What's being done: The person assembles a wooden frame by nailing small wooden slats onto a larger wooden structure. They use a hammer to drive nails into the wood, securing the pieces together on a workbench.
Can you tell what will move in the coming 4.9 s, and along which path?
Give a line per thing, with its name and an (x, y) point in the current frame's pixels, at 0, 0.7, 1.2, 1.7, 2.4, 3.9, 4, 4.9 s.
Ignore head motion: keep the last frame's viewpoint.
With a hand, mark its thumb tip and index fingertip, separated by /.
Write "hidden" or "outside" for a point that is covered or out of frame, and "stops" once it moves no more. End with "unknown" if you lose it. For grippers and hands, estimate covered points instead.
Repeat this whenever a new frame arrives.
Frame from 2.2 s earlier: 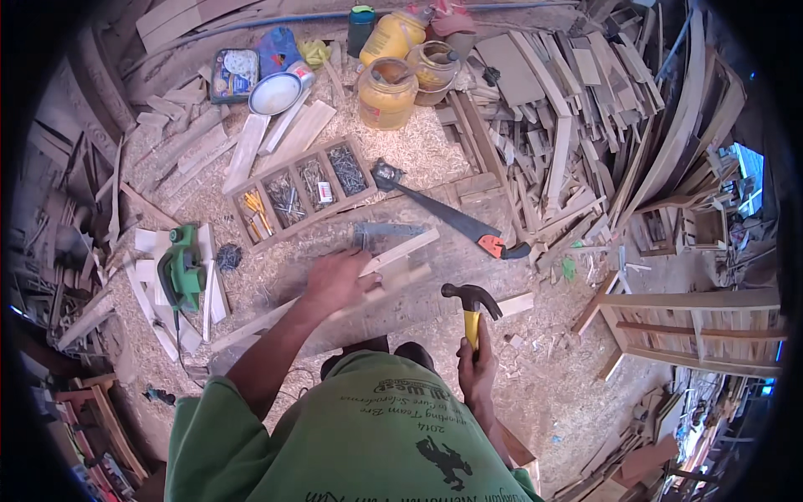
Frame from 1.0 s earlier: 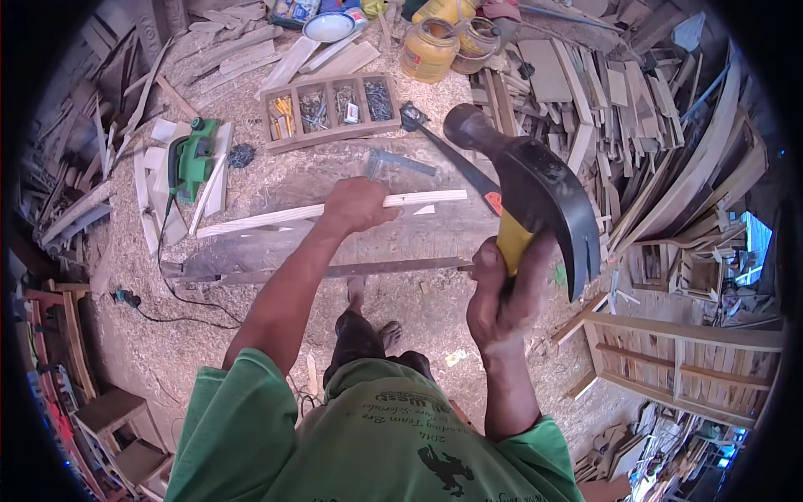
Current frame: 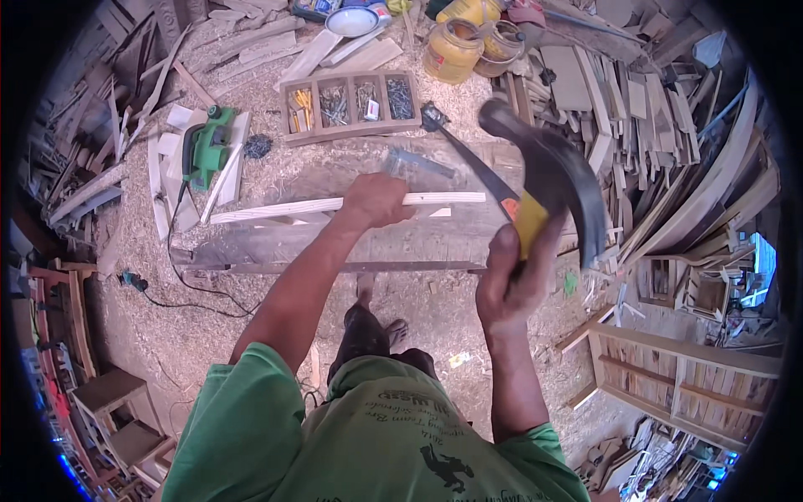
claw hammer with yellow and black handle: (531, 220) (488, 224) (493, 232) (491, 233) (490, 231) (465, 185) (476, 186) (483, 201)
ladder-like slatted wooden frame: (345, 207) (336, 219) (359, 217) (365, 211) (371, 209) (346, 207) stops
small metal nail: hidden hidden hidden hidden hidden (415, 178) (431, 181) (439, 183)
left hand: (413, 214)/(398, 196) (410, 224)/(404, 210) (414, 250)/(422, 219) (396, 114)/(403, 104) (405, 89)/(399, 87) (420, 185)/(421, 183) (424, 188)/(426, 184) (437, 185)/(438, 181)
right hand: (488, 235)/(509, 200) (471, 234)/(489, 217) (475, 231)/(478, 239) (472, 230)/(477, 236) (470, 226)/(475, 233) (458, 188)/(469, 189) (462, 190)/(475, 184) (483, 233)/(497, 189)

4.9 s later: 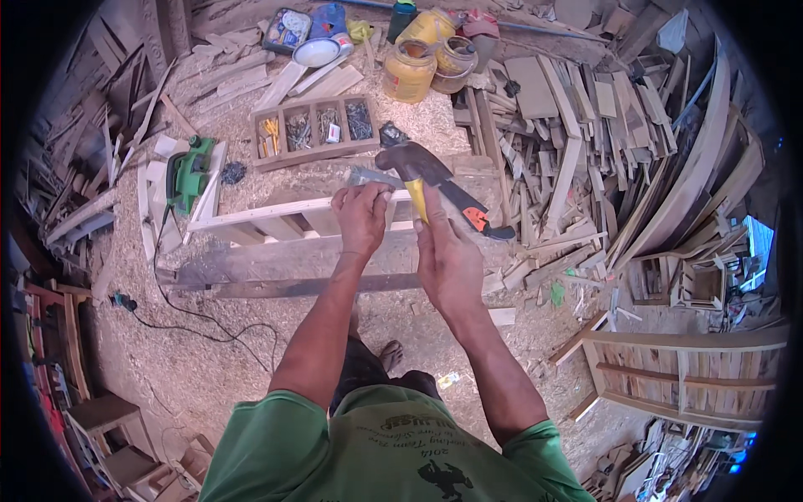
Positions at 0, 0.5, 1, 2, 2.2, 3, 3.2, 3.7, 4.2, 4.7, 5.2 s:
claw hammer with yellow and black handle: (417, 198) (480, 187) (425, 211) (424, 208) (452, 248) (430, 209) (449, 184) (450, 209) (530, 238) (488, 265) (436, 257)
left hand: (385, 195)/(387, 191) (394, 207)/(373, 188) (399, 206)/(376, 191) (393, 208)/(374, 190) (390, 203)/(370, 185) (395, 207)/(377, 193) (392, 211)/(373, 197) (395, 212)/(373, 199) (397, 217)/(375, 201) (396, 222)/(377, 209) (399, 225)/(379, 214)
right hand: (422, 230)/(428, 184) (473, 217)/(502, 158) (437, 231)/(440, 192) (428, 236)/(429, 214) (430, 250)/(435, 237) (440, 228)/(443, 190) (450, 210)/(468, 169) (435, 234)/(464, 195) (476, 235)/(481, 217) (448, 253)/(452, 248) (440, 278)/(446, 263)

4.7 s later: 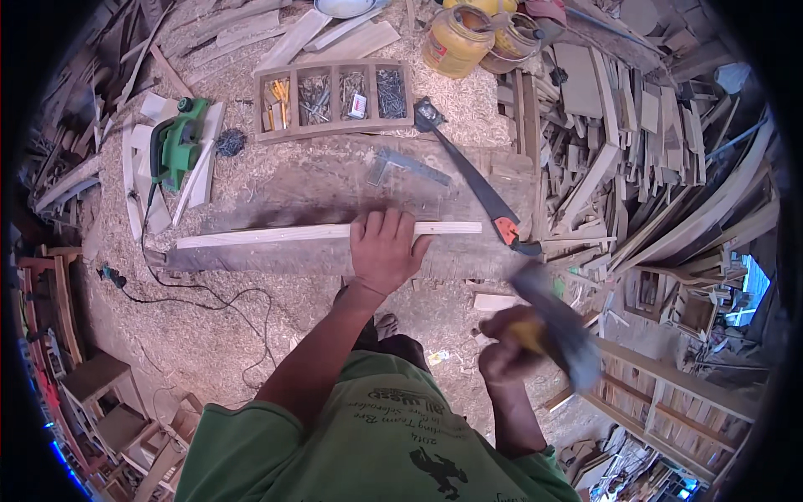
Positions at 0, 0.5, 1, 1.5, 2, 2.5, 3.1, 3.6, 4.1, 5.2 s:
claw hammer with yellow and black handle: (529, 334) (468, 291) (487, 296) (549, 324) (493, 259) (464, 246) (460, 245) (458, 227) (457, 247) (366, 292)
ladder-like slatted wooden frame: (329, 232) (330, 236) (323, 240) (497, 274) (435, 243) (422, 242) (398, 238) (399, 243) (406, 253) (412, 262)
small metal nail: hidden hidden hidden hidden hidden hidden hidden (312, 130) (331, 221) (344, 234)
left hand: (427, 238)/(407, 221) (430, 245)/(408, 229) (429, 250)/(410, 233) (479, 181)/(458, 188) (280, 202)/(291, 198) (364, 110)/(364, 106) (393, 94)/(388, 95) (310, 141)/(318, 132) (333, 226)/(336, 223) (344, 238)/(346, 230)
right hand: (491, 313)/(494, 300) (470, 317)/(477, 299) (472, 316)/(487, 293) (537, 320)/(531, 298) (481, 265)/(491, 244) (452, 255)/(459, 230) (449, 250)/(455, 223) (448, 234)/(459, 217) (444, 255)/(460, 240) (374, 318)/(385, 279)

